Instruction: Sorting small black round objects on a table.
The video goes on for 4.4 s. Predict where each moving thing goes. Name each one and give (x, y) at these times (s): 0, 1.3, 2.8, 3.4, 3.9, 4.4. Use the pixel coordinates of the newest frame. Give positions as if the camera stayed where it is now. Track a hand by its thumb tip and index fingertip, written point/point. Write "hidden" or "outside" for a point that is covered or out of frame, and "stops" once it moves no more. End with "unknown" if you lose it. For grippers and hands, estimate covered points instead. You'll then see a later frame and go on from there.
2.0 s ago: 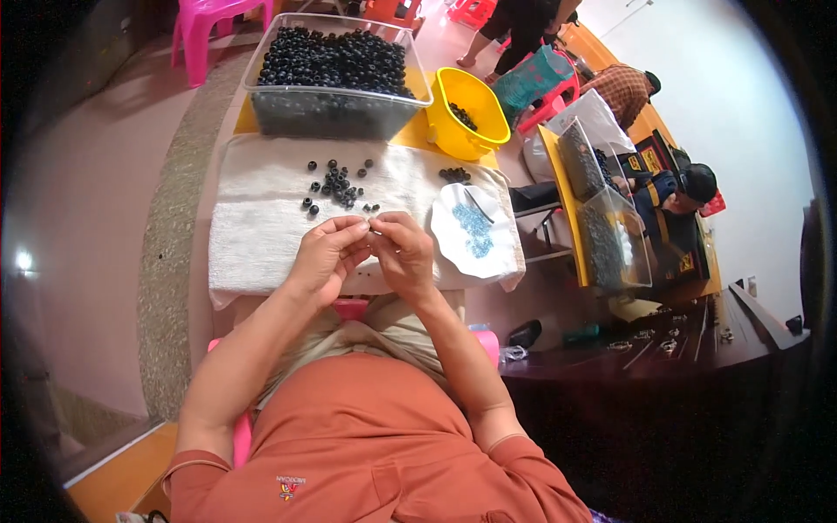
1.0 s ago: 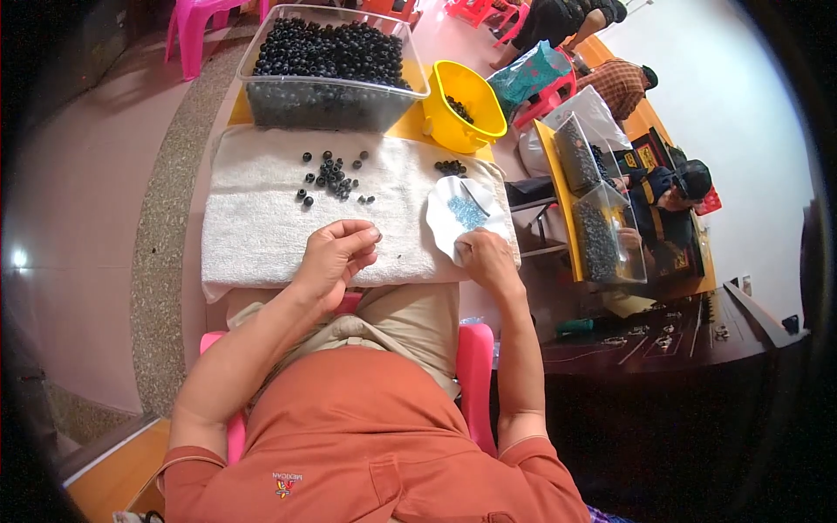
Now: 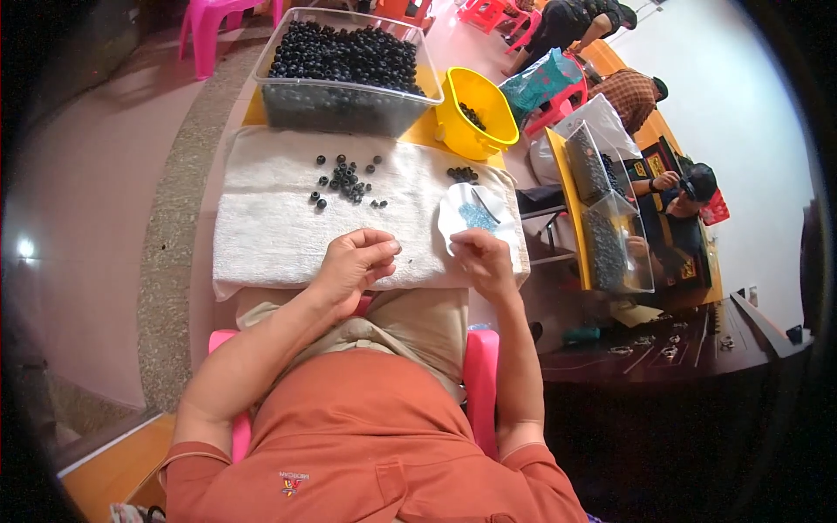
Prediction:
black round bead: (399, 248) (395, 232) (368, 211) (375, 215) (376, 216) (382, 221)
small black bead cap: (375, 204) (375, 204) hidden (387, 215) stops
left hand: (392, 244)/(391, 241) (383, 232)/(385, 230) (358, 207)/(357, 205) (365, 210)/(364, 209) (366, 212)/(364, 209) (374, 218)/(373, 216)
right hand: (456, 249)/(452, 241) (395, 244)/(396, 230) (392, 207)/(385, 197) (395, 211)/(386, 206) (401, 217)/(402, 211) (403, 218)/(400, 206)

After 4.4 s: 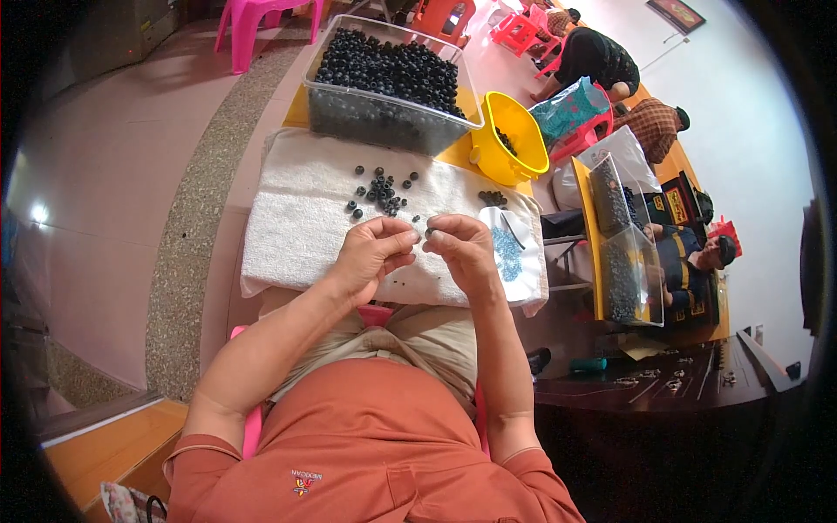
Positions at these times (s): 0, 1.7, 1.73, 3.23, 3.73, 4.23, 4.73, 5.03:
black round bead: (405, 184) (405, 184) (405, 184) (405, 184) (405, 184) (405, 184) (411, 189) (396, 205)
left hand: (410, 233)/(409, 231) (413, 240)/(411, 236) (413, 240)/(411, 236) (398, 228)/(395, 224) (372, 203)/(365, 197) (367, 199)/(362, 194) (372, 200)/(366, 195) (387, 207)/(387, 205)
right hand: (438, 236)/(435, 223) (418, 252)/(437, 219) (417, 252)/(437, 218) (436, 214)/(439, 206) (406, 213)/(406, 196) (410, 207)/(407, 195) (415, 196)/(416, 186) (406, 218)/(406, 205)

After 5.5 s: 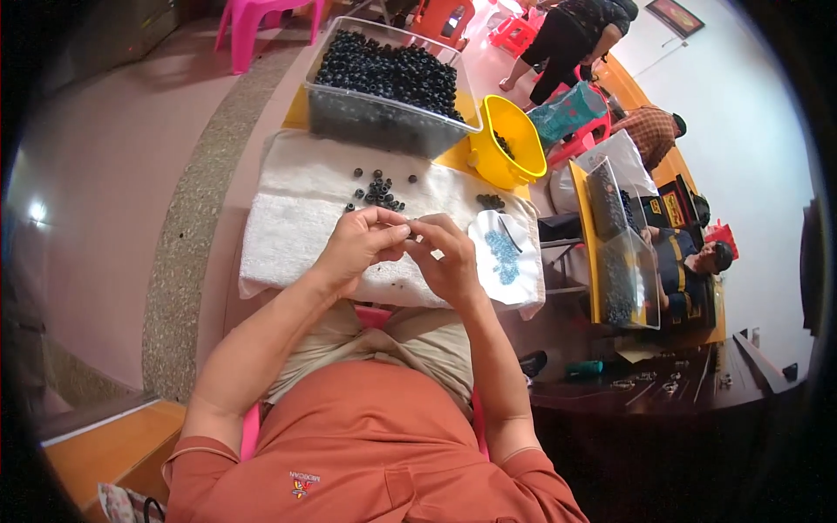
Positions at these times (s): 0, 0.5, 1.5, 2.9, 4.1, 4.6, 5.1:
black round bead: (411, 233) (415, 245) (425, 248) (429, 257) stops
left hand: (404, 227)/(404, 225) (408, 242)/(409, 234) (411, 246)/(410, 239) (421, 258)/(418, 253) (423, 262)/(419, 257) stops
right hand: (410, 247)/(413, 227) (411, 260)/(413, 237) (419, 257)/(431, 239) (492, 268)/(492, 269) (493, 258)/(490, 256) (502, 254)/(496, 248) (498, 259)/(494, 248)

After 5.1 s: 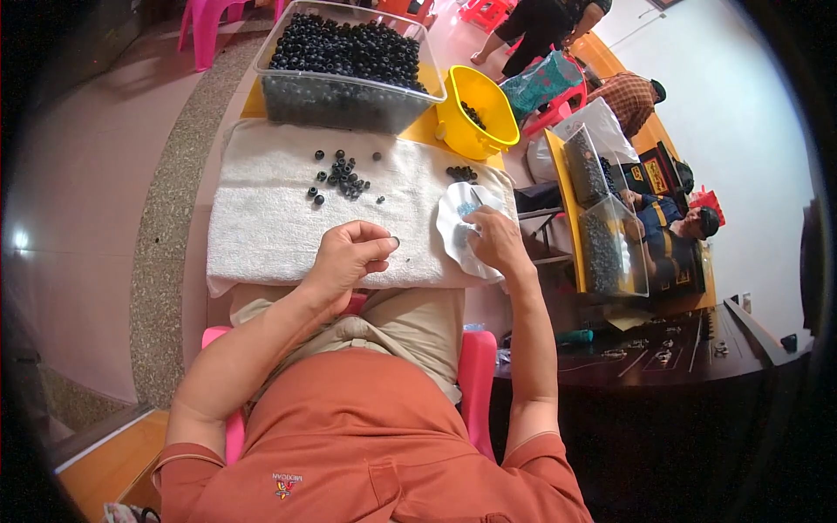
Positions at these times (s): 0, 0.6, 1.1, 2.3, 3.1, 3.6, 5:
black round bead: (395, 241) (396, 243) (399, 244) (405, 248) (377, 219) (371, 208) (373, 213)
left hand: (392, 244)/(388, 239) (393, 245)/(388, 241) (394, 244)/(390, 242) (399, 246)/(398, 244) (370, 217)/(371, 212) (360, 205)/(360, 201) (365, 210)/(364, 206)
right hand: (474, 232)/(468, 222) (463, 226)/(460, 224) (428, 248)/(426, 241) (411, 256)/(414, 245) (399, 218)/(398, 206) (381, 203)/(382, 200) (384, 211)/(382, 201)

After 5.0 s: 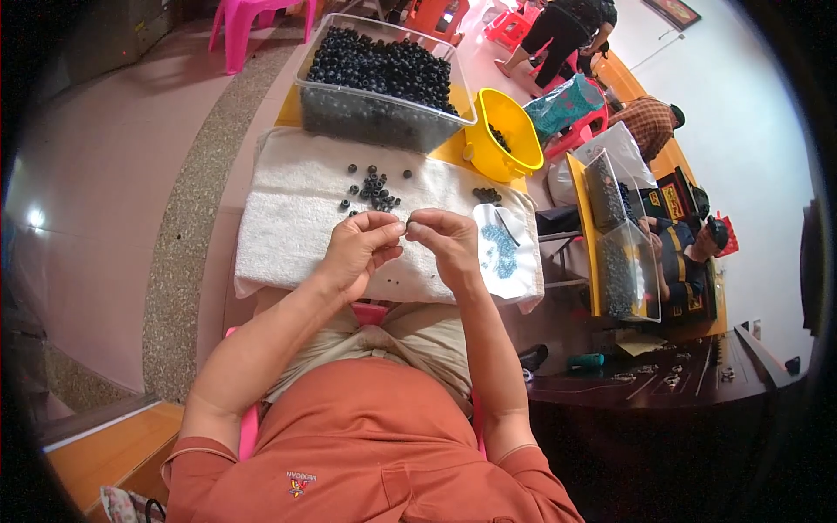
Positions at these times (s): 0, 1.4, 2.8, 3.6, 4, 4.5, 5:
black round bead: (403, 229) (409, 231) (426, 230) hidden hidden hidden hidden
left hand: (396, 226)/(394, 221) (398, 230)/(398, 225) (406, 238)/(404, 237) (393, 228)/(390, 222) (366, 201)/(363, 195) (343, 184)/(336, 178) (347, 186)/(340, 181)
right hand: (413, 228)/(411, 217) (405, 244)/(416, 226) (425, 239)/(431, 220) (416, 207)/(418, 192) (403, 209)/(402, 189) (396, 209)/(395, 191) (394, 211)/(394, 193)

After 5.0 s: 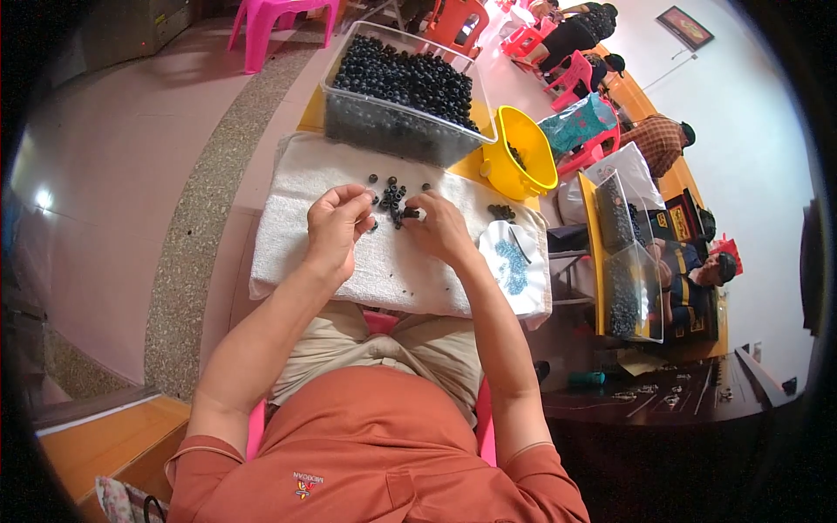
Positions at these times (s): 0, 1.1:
black round bead: (412, 213) (418, 230)
left hand: (367, 196)/(361, 190) (411, 225)/(410, 224)
right hand: (410, 222)/(411, 205) (421, 238)/(417, 222)

